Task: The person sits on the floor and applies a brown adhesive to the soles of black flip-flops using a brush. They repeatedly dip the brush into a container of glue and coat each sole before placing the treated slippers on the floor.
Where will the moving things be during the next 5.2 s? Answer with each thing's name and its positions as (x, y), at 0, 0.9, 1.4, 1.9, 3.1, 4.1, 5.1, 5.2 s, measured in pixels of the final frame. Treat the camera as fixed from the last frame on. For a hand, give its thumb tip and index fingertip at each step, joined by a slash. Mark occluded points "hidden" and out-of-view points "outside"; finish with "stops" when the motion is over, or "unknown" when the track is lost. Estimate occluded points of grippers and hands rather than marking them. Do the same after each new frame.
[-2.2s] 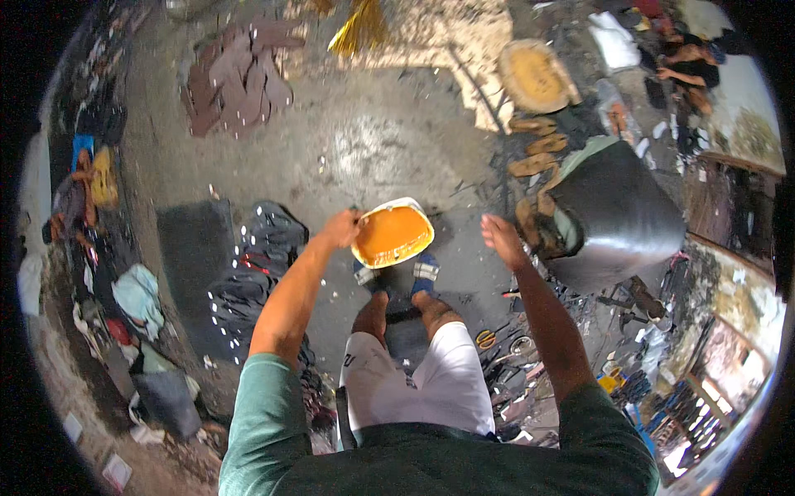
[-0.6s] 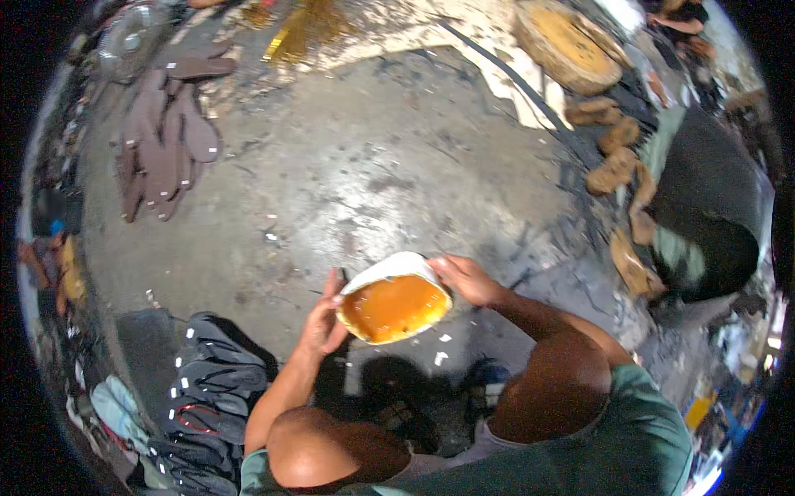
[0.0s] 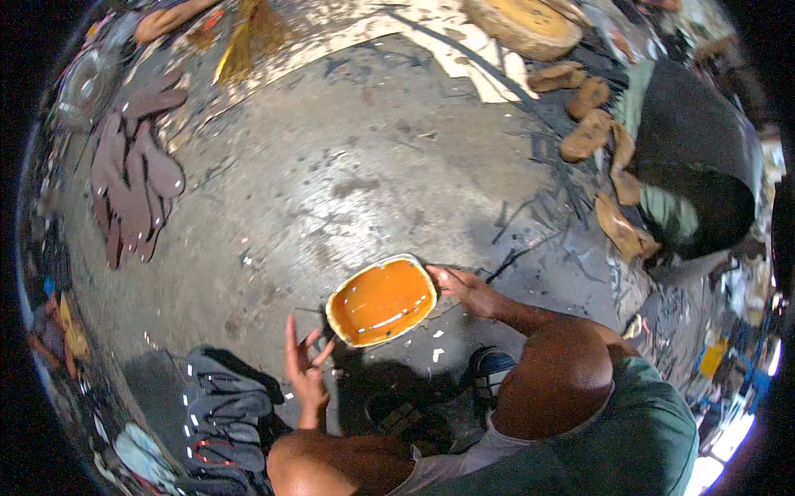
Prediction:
wooden brush with red tip: hidden (629, 339) (629, 339) (620, 325) (573, 372) (595, 333) (663, 348) (670, 351)
left hand: (314, 364)/(293, 324) (362, 426)/(335, 413) (354, 423)/(325, 404) (272, 370)/(268, 352) (544, 364)/(566, 322) (557, 365)/(570, 325) (670, 340)/(659, 335) (677, 334)/(667, 329)
right hand: (448, 276)/(436, 270) (537, 439)/(514, 419) (560, 434)/(561, 414) (612, 325)/(622, 327) (573, 384)/(575, 373) (593, 343)/(594, 337) (665, 352)/(651, 344) (671, 354)/(657, 345)

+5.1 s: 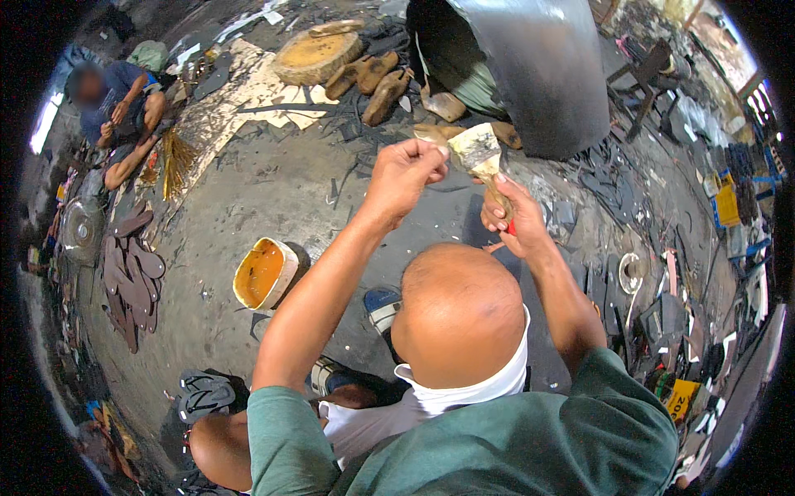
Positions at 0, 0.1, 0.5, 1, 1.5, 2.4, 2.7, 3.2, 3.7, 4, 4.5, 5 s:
wooden brush with red tip: (487, 171) (490, 166) (477, 161) (484, 172) (502, 183) (519, 199) (537, 221) (523, 231) (524, 231) (529, 229) (471, 148) (419, 120)
left hand: (446, 151)/(442, 160) (430, 137)/(430, 146) (445, 142)/(449, 145) (451, 149)/(447, 147) (462, 157)/(458, 142) (472, 158)/(472, 158) (437, 144)/(443, 143) (474, 222)/(475, 215) (481, 287)/(475, 258) (411, 187)/(421, 179) (368, 154)/(381, 119) (209, 188)/(220, 173)
right hand: (500, 174)/(475, 181) (502, 169)/(476, 174) (492, 166)/(465, 172) (496, 177)/(473, 178) (513, 192)/(486, 193) (527, 207)/(501, 209) (538, 228)/(525, 232) (518, 244)/(511, 248) (518, 244)/(513, 249) (525, 240)/(521, 241) (437, 167)/(458, 152) (402, 154)/(411, 138)

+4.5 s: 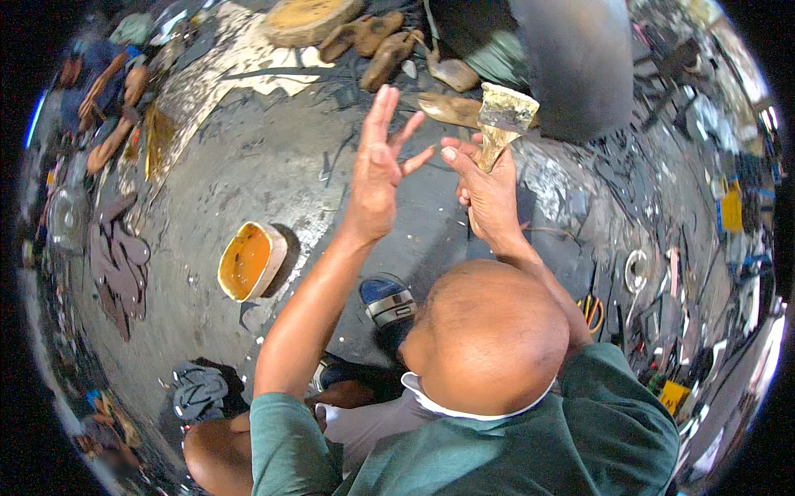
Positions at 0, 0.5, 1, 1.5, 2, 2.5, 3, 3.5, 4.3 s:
white plastic glue tub: (251, 260) (251, 260) (251, 260) (251, 260) (251, 260) (251, 260) (251, 260) (259, 256) (245, 288)
wooden brush with red tip: (498, 134) (432, 92) (509, 161) (550, 207) (592, 45) outside (263, 200) (283, 196) (248, 220)
left hand: (371, 141)/(388, 90) (175, 183)/(191, 157) (343, 436)/(330, 437) (372, 426)/(359, 427) (290, 440)/(290, 434) (235, 435)/(240, 424) (197, 384)/(206, 370) (227, 293)/(255, 284) (227, 424)/(209, 439)
right hand: (455, 152)/(478, 134) (410, 131)/(422, 112) (544, 193)/(548, 184) (538, 213)/(543, 206) (643, 77)/(583, 26) outside (250, 215)/(258, 209) (271, 195)/(273, 201) (242, 240)/(256, 224)

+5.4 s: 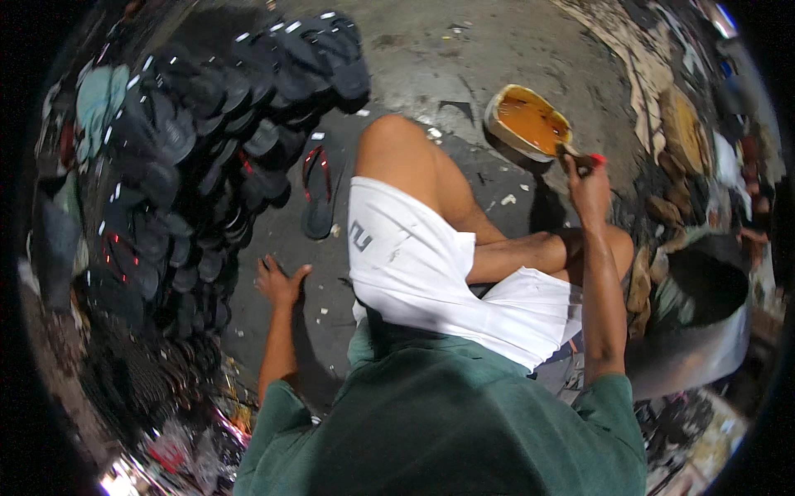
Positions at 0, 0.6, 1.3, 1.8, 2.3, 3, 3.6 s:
wooden brush with red tip: (578, 159) (618, 150) (646, 142) (649, 205) (689, 166) (593, 248) (605, 277)
black flip-flop with red straps: (318, 188) (310, 163) (469, 158) (543, 185) (515, 166) (574, 115) (592, 130)
left hand: (300, 264)/(272, 258) (327, 182)/(323, 160) (424, 144)/(482, 148) (522, 138)/(571, 163) (468, 141)/(514, 142) (519, 75)/(582, 95) (542, 76)/(588, 99)
right hand: (567, 161)/(579, 162) (624, 145)/(611, 140) (650, 135)/(621, 118) (601, 208)/(613, 189) (671, 145)/(661, 131) (554, 247)/(566, 226) (567, 270)/(579, 242)

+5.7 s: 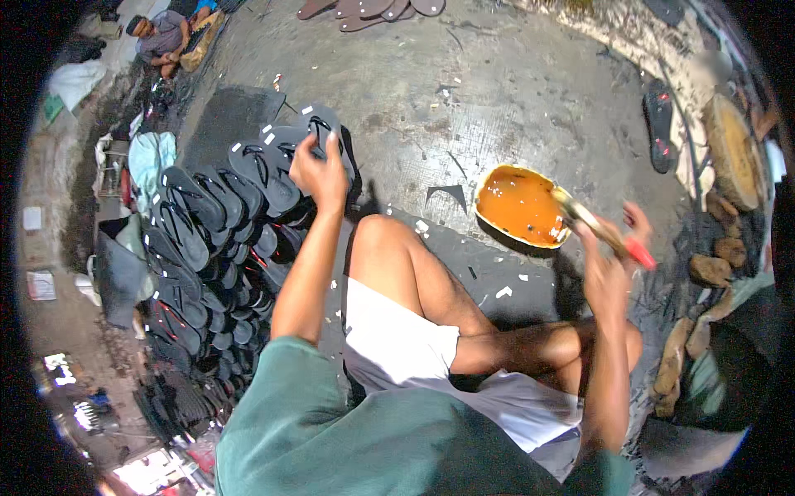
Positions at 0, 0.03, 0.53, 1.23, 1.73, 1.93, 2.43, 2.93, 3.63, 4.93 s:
wooden brush with red tip: (600, 227) (590, 217) (600, 241) (616, 272) (489, 429) (485, 441) (667, 328) (639, 395) (521, 455) (625, 311)
black flip-flop with black straps: (327, 139) (329, 141) (298, 183) (411, 312) (476, 372) (471, 384) (469, 382) (456, 293) (443, 394) (597, 297)
left hand: (334, 137)/(315, 137) (336, 144)/(313, 145) (316, 202)/(312, 192) (358, 281)/(405, 275) (424, 297)/(484, 288) (426, 287)/(498, 296) (405, 308)/(466, 304) (379, 261)/(429, 263) (356, 270)/(429, 250) (463, 191)/(533, 196)
right hand: (587, 231)/(601, 221) (574, 223)/(593, 208) (574, 241)/(586, 237) (604, 276)/(575, 249) (475, 416)/(473, 416) (461, 431)/(456, 425) (625, 354)/(630, 297) (607, 393)/(623, 345) (479, 427)/(481, 423) (593, 307)/(606, 286)

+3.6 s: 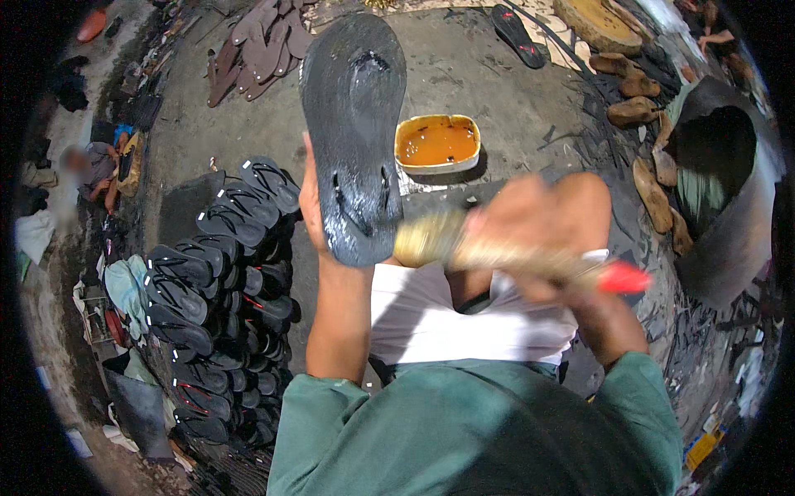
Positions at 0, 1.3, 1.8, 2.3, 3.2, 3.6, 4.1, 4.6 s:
wooden brush with red tip: (515, 255) (506, 115) (573, 135) (550, 124) (485, 152) (489, 144) (497, 90) (537, 70)
black flip-flop with black straps: (355, 139) (427, 76) (465, 35) (483, 36) stops
black flip-flop with black straps: (273, 185) (273, 185) (273, 185) (273, 185) (253, 178) (327, 229) (407, 207) (403, 209)
left hand: (306, 167)/(342, 133) (354, 110)/(396, 91) (444, 33)/(455, 39) (408, 43)/(398, 46) (286, 205)/(265, 195) (344, 249)/(329, 227) (367, 202)/(410, 190) (360, 205)/(395, 185)
right hand: (460, 255)/(445, 227) (481, 126)/(472, 105) (561, 138)/(562, 133) (537, 120)/(541, 123) (473, 161)/(480, 158) (480, 144)/(479, 149) (464, 114)/(453, 101) (495, 89)/(487, 71)

